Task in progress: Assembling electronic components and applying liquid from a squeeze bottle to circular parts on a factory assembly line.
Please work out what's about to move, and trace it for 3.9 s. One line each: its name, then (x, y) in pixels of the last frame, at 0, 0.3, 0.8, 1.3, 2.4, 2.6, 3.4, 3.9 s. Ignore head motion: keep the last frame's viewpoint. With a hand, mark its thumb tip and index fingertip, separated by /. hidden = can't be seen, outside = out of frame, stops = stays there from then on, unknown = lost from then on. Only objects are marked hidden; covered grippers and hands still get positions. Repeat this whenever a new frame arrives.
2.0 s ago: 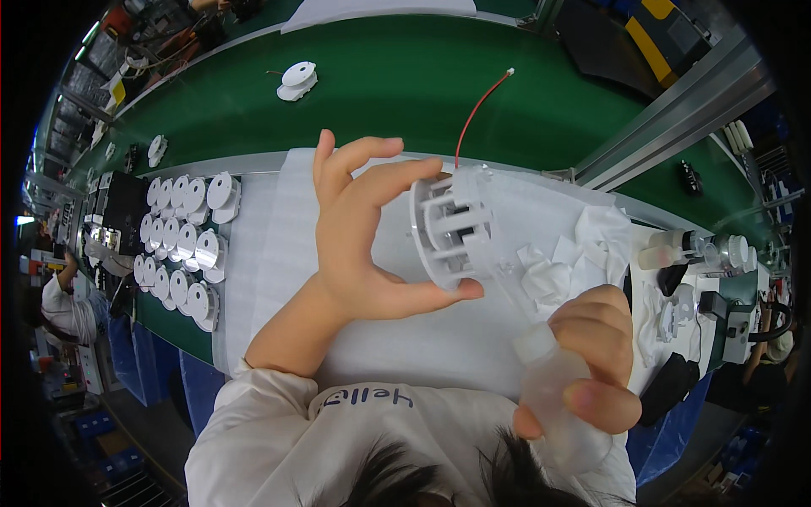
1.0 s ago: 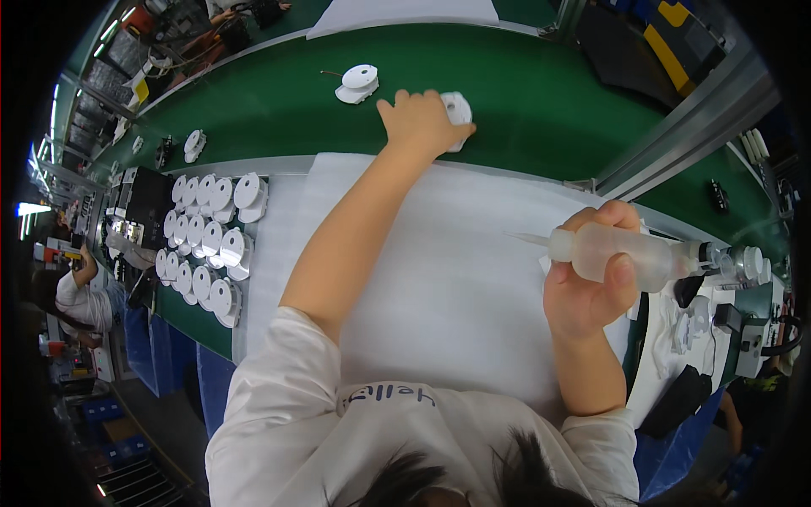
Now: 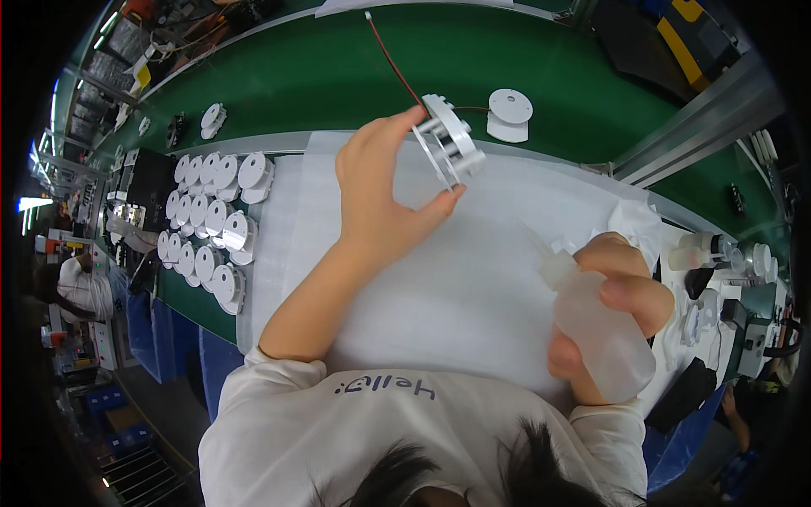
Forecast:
translucent squeeze bottle: (599, 330) (600, 381) (584, 364) (564, 372) (556, 365) (555, 365) (584, 244) (603, 251)
white circular assembly with wire: (447, 142) (503, 229) (517, 212) (495, 198) (454, 184) (451, 180) (448, 84) (461, 97)
white circular assembly with wire: (213, 120) (213, 120) (213, 120) (213, 120) (213, 120) (213, 120) (213, 120) (303, 107)
left hand: (450, 184)/(420, 114) (458, 238)/(474, 240) (469, 266)/(487, 269) (474, 245)/(467, 194) (462, 274)/(440, 166) (455, 258)/(443, 166) (456, 108)/(419, 79) (320, 94)/(297, 95)
right hand: (533, 348)/(601, 290) (532, 418)/(623, 360) (528, 372)/(597, 344) (509, 374)/(570, 359) (510, 371)/(572, 358) (509, 364)/(569, 354) (577, 255)/(572, 199) (577, 268)/(588, 201)

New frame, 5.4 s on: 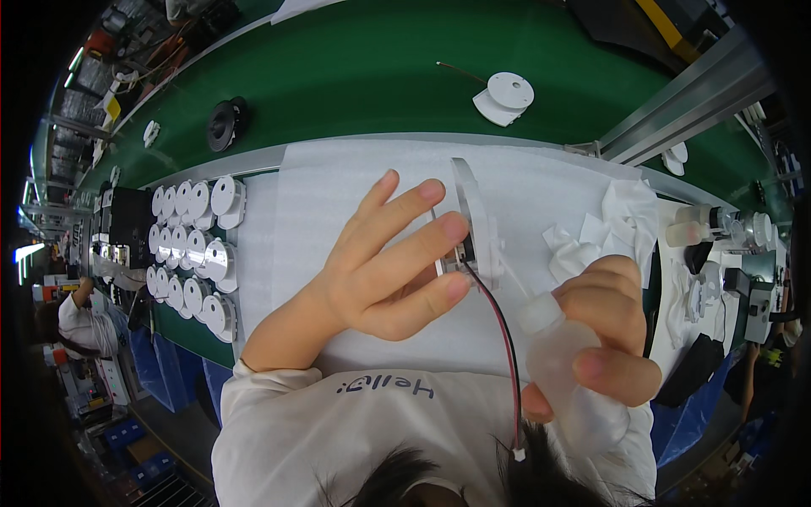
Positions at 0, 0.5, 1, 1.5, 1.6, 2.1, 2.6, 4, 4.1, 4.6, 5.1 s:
translucent squeeze bottle: (570, 374) (547, 383) (550, 381) (552, 369) (552, 369) (570, 336) (562, 190) (586, 370) (571, 360) (565, 360) (547, 369)
white circular assembly with wire: (466, 231) (446, 227) (432, 231) (407, 213) (406, 212) (406, 184) (448, 90) (496, 103) stops
white circular assembly with wire: (228, 200) (228, 200) (228, 200) (228, 200) (228, 200) (228, 200) (228, 200) (438, 241) (439, 248) (450, 256) (429, 238)
left hand: (438, 260)/(466, 276) (445, 271)/(452, 216) (452, 293)/(417, 185) (400, 234)/(414, 190) (395, 226)/(412, 188) (391, 169)/(422, 168) (460, 109)/(414, 78) (408, 261)/(430, 206) (414, 268)/(428, 226) (419, 273)/(428, 256) (431, 253)/(412, 215)
right hand: (505, 389)/(580, 362) (492, 382)/(553, 373) (495, 384)/(552, 370) (497, 368)/(548, 349) (497, 369)/(549, 349) (513, 336)/(555, 285) (601, 186)/(539, 161) (527, 401)/(601, 326) (507, 388)/(571, 338) (510, 388)/(565, 340) (498, 382)/(543, 349)

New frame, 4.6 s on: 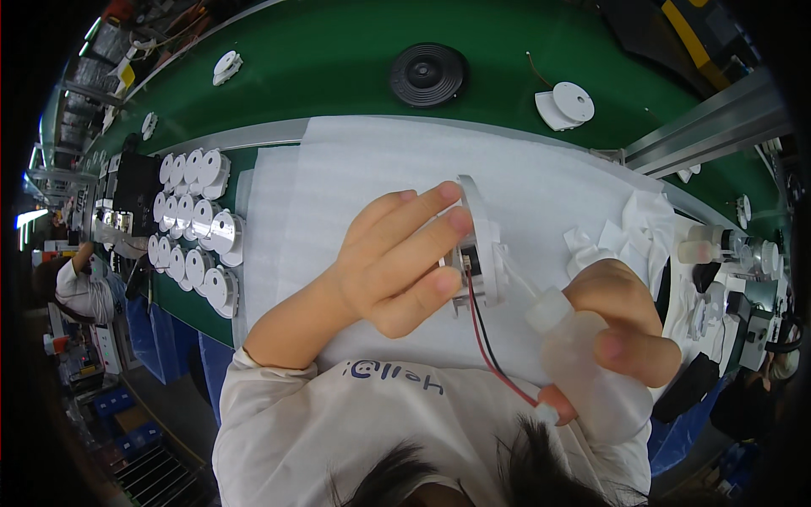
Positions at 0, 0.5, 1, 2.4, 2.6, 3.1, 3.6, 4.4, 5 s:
translucent squeeze bottle: (589, 368) (570, 375) (554, 385) (568, 180) (573, 179) (582, 199) (595, 358) (564, 354) (552, 361)
white circular assembly with wire: (475, 250) (456, 229) (446, 220) (421, 77) (425, 85) stops
white circular assembly with wire: (227, 67) (227, 67) (227, 67) (227, 67) (227, 67) (342, 24) (471, 222) (457, 205) (449, 207)
left hand: (440, 264)/(454, 247) (455, 244)/(446, 203) (459, 277)/(414, 178) (436, 98)/(394, 72) (425, 56)/(377, 45) (346, 50)/(325, 24) (438, 236)/(464, 250) (435, 236)/(454, 215) (458, 281)/(425, 168)
right hand: (528, 392)/(595, 348) (516, 384)/(573, 356) (504, 400)/(569, 380) (581, 167)/(550, 155) (586, 164)/(556, 155) (591, 200)/(562, 167) (538, 413)/(615, 322) (510, 356)/(566, 323) (496, 372)/(553, 354)

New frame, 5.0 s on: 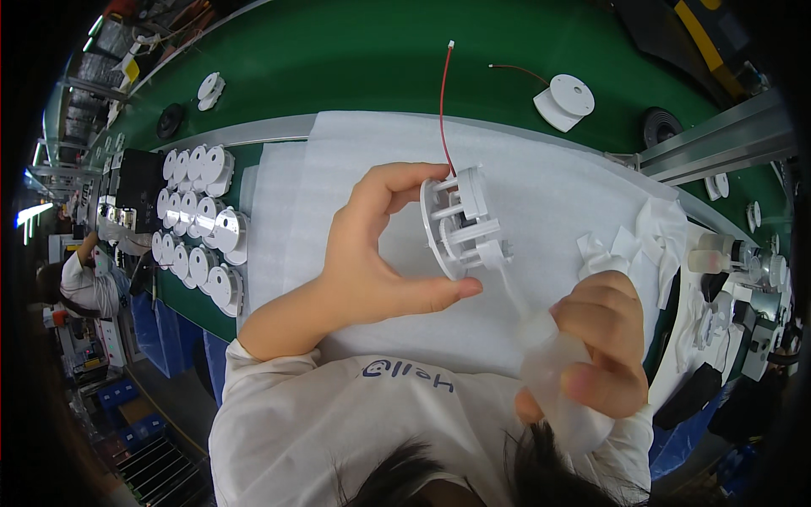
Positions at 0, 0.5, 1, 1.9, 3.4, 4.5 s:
translucent squeeze bottle: (561, 383) (561, 373) (606, 255) (604, 244) (585, 376) (568, 371)
white circular assembly with wire: (464, 223) (435, 205) (437, 56) (452, 68) stops
white circular assembly with wire: (231, 234) (231, 234) (231, 234) (228, 224) (485, 218) (442, 213)
left hand: (469, 292)/(437, 172) (418, 240)/(440, 175) (468, 86)/(422, 48) (251, 216)/(223, 198) (464, 262)/(482, 255) (445, 268)/(416, 162)
right hand: (505, 388)/(564, 378) (508, 376)/(565, 361) (610, 287)/(595, 211) (618, 265)/(596, 189) (528, 378)/(593, 355) (518, 375)/(578, 356)

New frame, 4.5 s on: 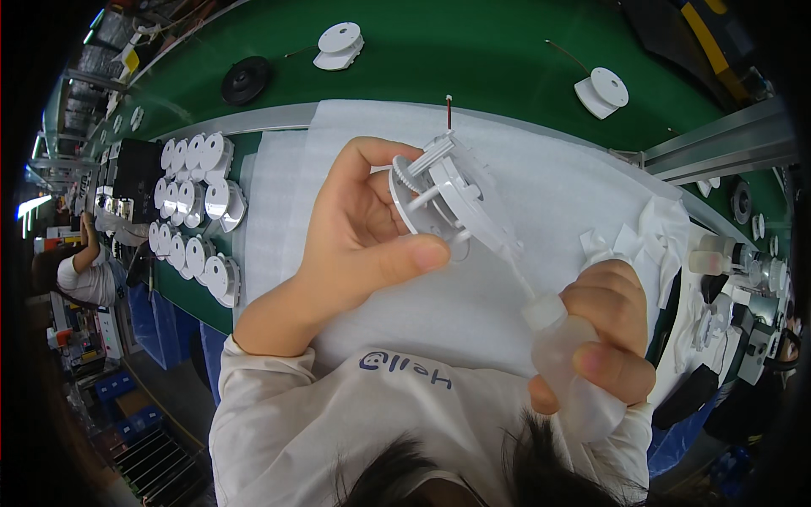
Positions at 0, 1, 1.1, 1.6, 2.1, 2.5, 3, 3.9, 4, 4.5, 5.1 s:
translucent squeeze bottle: (572, 371) (624, 265) (620, 267) (650, 315) (597, 419) (591, 402) (563, 405) (554, 387) (554, 387) (590, 252) (563, 182)
white circular assembly with wire: (446, 200) (652, 131) stops
white circular assembly with wire: (338, 46) (338, 46) (395, 34) (445, 54) (484, 260) (486, 254) (465, 238) (417, 218) (410, 214) (299, 44) (300, 74)
left hand: (446, 260)/(418, 150) (436, 34)/(394, 25) (407, 41)/(372, 39) (422, 105)/(393, 44) (441, 267)/(467, 317) (442, 260)/(473, 298) (459, 262)/(443, 212) (430, 288)/(402, 169) (428, 283)/(403, 166) (324, 57)/(288, 48) (237, 225)/(209, 224)
right hand: (520, 374)/(584, 357) (621, 297)/(617, 203) (616, 300)/(613, 206) (637, 367)/(663, 257) (524, 455)/(622, 409) (528, 425)/(614, 380) (503, 405)/(567, 390) (500, 388)/(556, 373) (500, 387)/(559, 374) (581, 278)/(576, 209) (578, 169)/(549, 159)

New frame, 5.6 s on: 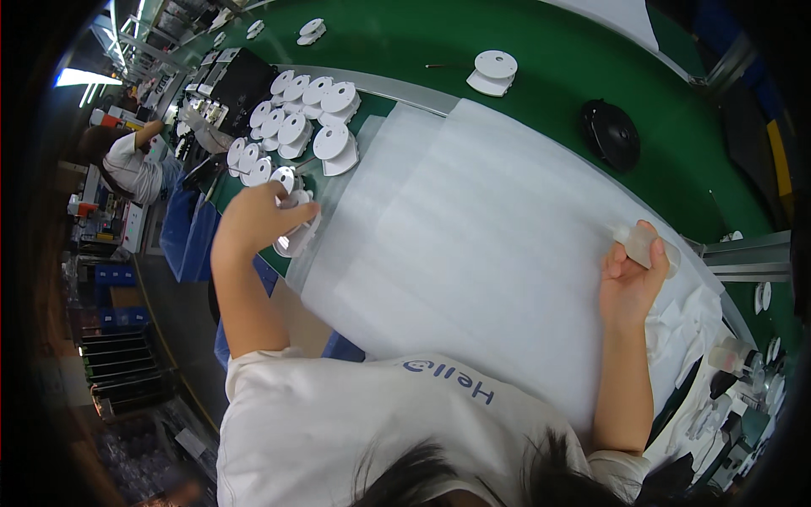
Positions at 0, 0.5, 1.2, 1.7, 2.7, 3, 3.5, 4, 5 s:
translucent squeeze bottle: (646, 248) (668, 381) (640, 382) (620, 399) (617, 388) (616, 386) (645, 283) (639, 281) (633, 274)
white circular assembly with wire: (295, 222) (585, 233) (583, 265) (581, 242) (580, 221) (582, 217) (575, 221) (572, 241) (565, 214)
left hand: (315, 214)/(283, 196) (547, 262)/(573, 237) (544, 275)/(566, 312) (542, 281)/(570, 241) (533, 236)/(536, 187) (531, 222)/(537, 190) (504, 207)/(537, 180) (503, 229)/(552, 198) (526, 223)/(546, 193)
right hand: (661, 241)/(641, 225) (634, 394)/(697, 342) (589, 386)/(665, 349) (569, 392)/(634, 378) (572, 379)/(633, 366) (571, 379)/(628, 364) (683, 274)/(633, 270) (675, 262)/(625, 276) (665, 261)/(617, 274)

